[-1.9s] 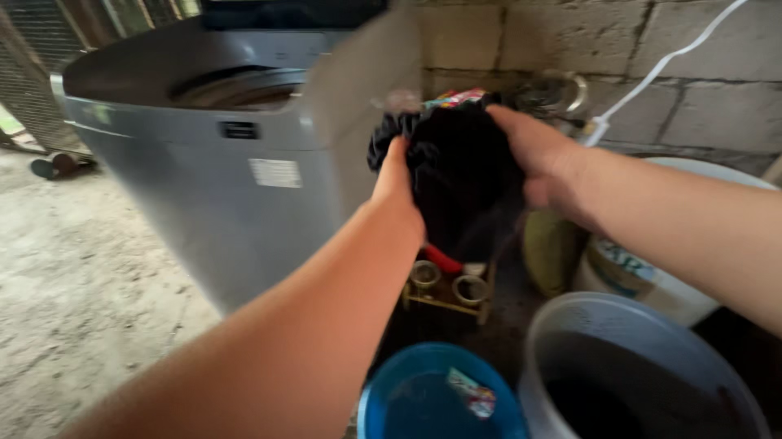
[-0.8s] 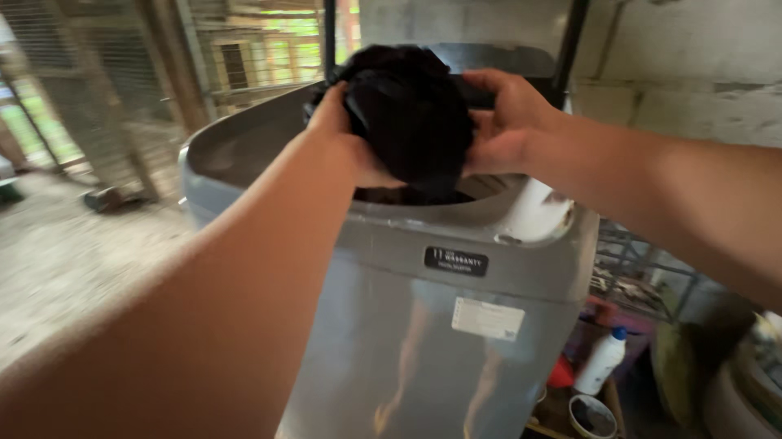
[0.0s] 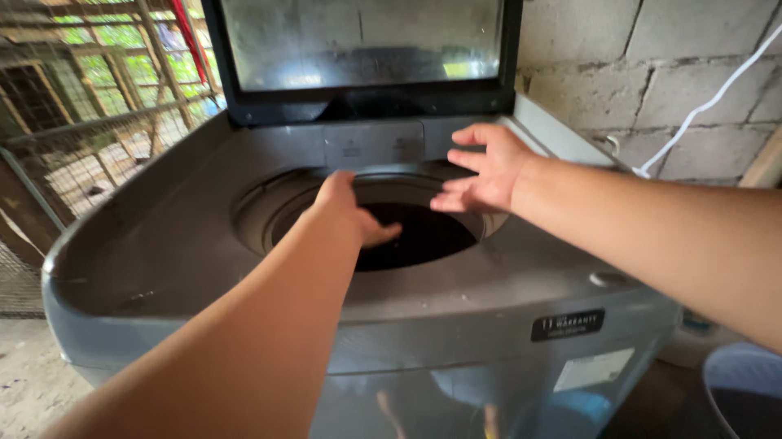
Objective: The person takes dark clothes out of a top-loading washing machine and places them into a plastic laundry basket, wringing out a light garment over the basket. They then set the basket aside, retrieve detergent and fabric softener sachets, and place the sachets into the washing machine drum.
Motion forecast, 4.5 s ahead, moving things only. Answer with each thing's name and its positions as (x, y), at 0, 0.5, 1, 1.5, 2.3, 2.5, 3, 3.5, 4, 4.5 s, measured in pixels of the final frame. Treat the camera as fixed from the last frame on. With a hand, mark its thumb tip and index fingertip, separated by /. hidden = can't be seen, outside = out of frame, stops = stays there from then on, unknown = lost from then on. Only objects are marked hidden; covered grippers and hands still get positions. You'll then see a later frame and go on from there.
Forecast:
left hand: (357, 168)/(383, 184) (710, 152)/(695, 155) outside outside outside outside outside (746, 422)/(732, 422) (758, 411)/(744, 411) (770, 417)/(747, 407)
right hand: (454, 138)/(446, 153) outside/(736, 146) outside outside outside outside outside outside outside (771, 427)/(759, 427)

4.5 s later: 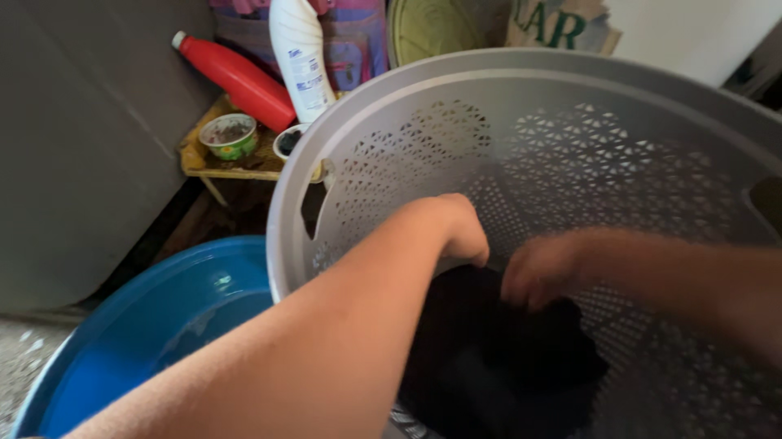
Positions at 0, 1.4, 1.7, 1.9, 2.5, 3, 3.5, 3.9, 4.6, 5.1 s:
black garment: (501, 335) (555, 107) (541, 106) (590, 87) (497, 197) (532, 192) (519, 181) (492, 117) outside hidden
left hand: (478, 263)/(467, 247) outside/(548, 26) outside/(492, 15) outside (558, 80)/(549, 85) (531, 64)/(549, 94) (547, 69)/(470, 8) (452, 47)/(427, 75) outside unknown
right hand: (515, 299)/(505, 297) (551, 33)/(497, 73) (566, 79)/(508, 102) (545, 156)/(516, 168) (541, 148)/(509, 173) (564, 39)/(530, 32) (512, 88)/(443, 140) (505, 62)/(477, 87) outside unknown

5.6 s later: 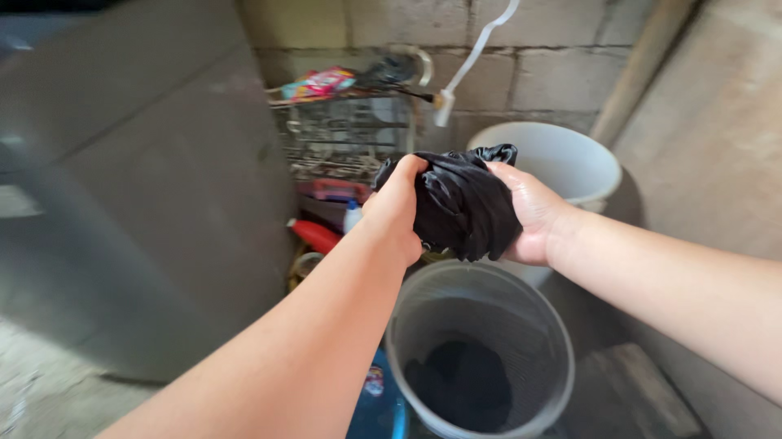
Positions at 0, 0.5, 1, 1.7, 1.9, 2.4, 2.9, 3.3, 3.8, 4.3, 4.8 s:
black garment: (462, 202) (286, 188) outside outside outside outside hidden hidden hidden hidden hidden
left hand: (423, 161)/(425, 180) (223, 145)/(234, 163) outside outside outside outside outside outside outside (434, 381)/(433, 383) (536, 278)/(537, 283)
right hand: (483, 164)/(452, 178) (300, 144)/(275, 155) outside outside outside outside outside outside outside/(13, 200) outside (685, 327)/(658, 311)

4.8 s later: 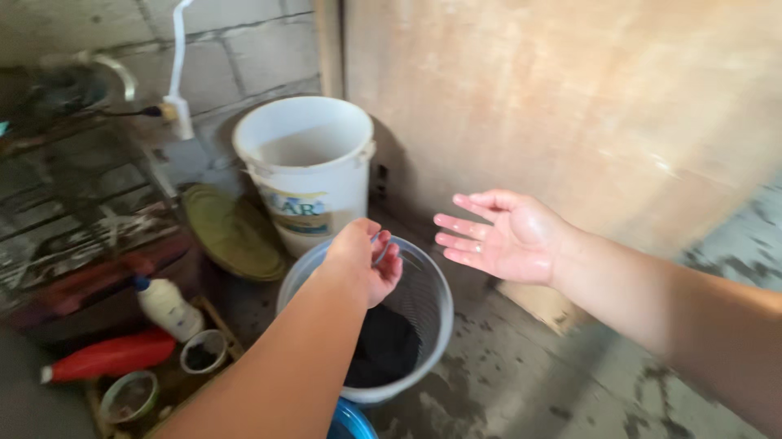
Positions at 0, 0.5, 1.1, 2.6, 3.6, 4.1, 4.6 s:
dark blue jeans: (382, 345) (382, 345) (382, 345) (360, 281) (350, 274) (352, 287) (353, 277)
left hand: (376, 229)/(378, 232) (327, 246)/(332, 249) (355, 298)/(358, 302) (356, 263)/(339, 258) (346, 265)/(305, 250) (337, 263)/(327, 273) (327, 251)/(325, 254)
right hand: (475, 198)/(456, 199) (381, 206)/(377, 213) (366, 294)/(363, 299) (335, 239)/(326, 239) (318, 227)/(310, 235) (323, 236)/(323, 254) (335, 257)/(337, 273)

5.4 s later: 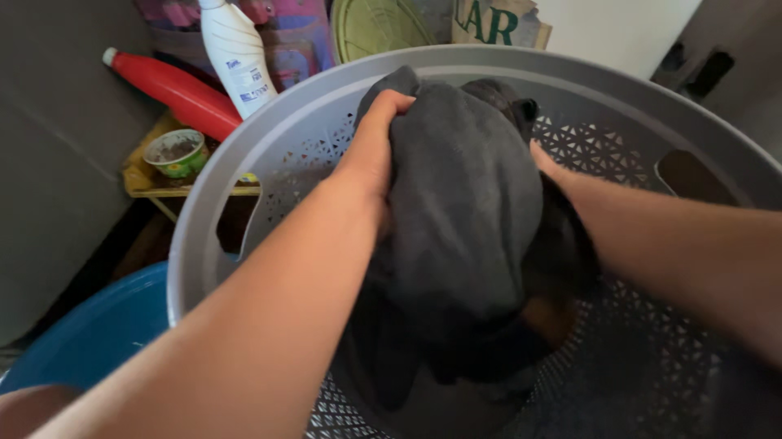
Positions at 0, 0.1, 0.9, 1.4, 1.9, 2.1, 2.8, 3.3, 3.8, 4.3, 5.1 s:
dark blue jeans: (470, 219) (467, 214) (522, 98) (474, 149) (505, 155) (511, 181) (532, 149) (533, 178) (522, 160) (559, 188) hidden
left hand: (416, 87)/(454, 122) (398, 77)/(440, 110) outside outside/(408, 40) (346, 42)/(426, 69) (365, 61)/(428, 98) (364, 49)/(429, 77) (379, 45)/(466, 68) (384, 47)/(458, 75) outside/(433, 37) unknown
right hand: (492, 162)/(460, 205) (497, 159)/(463, 201) (449, 179)/(419, 219) (497, 143)/(457, 190) (530, 136)/(485, 185) (529, 134)/(484, 183) (606, 133)/(544, 182) (645, 145)/(577, 193) (574, 125)/(518, 178) (625, 58)/(541, 154) unknown

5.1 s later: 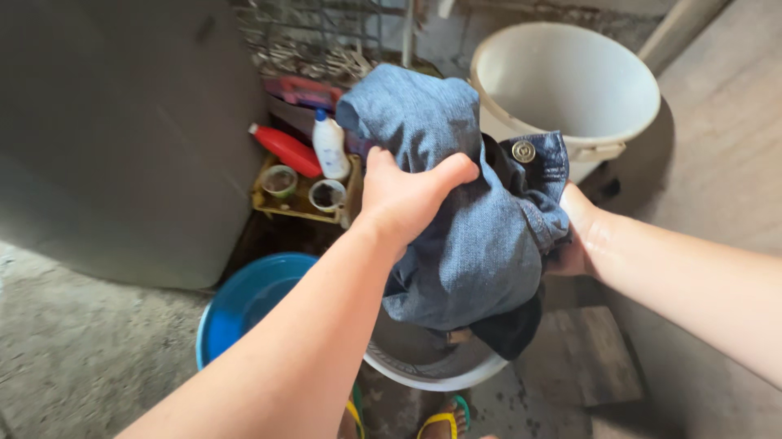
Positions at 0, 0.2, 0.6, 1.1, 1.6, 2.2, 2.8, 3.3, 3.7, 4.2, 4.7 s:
dark blue jeans: (462, 213) (415, 198) (172, 233) outside outside outside outside outside hidden hidden hidden
left hand: (468, 165)/(398, 152) (409, 132)/(340, 121) (41, 151)/(67, 112) outside unknown
right hand: (509, 162)/(476, 202) (476, 131)/(431, 179) (246, 146)/(211, 192) outside outside unknown

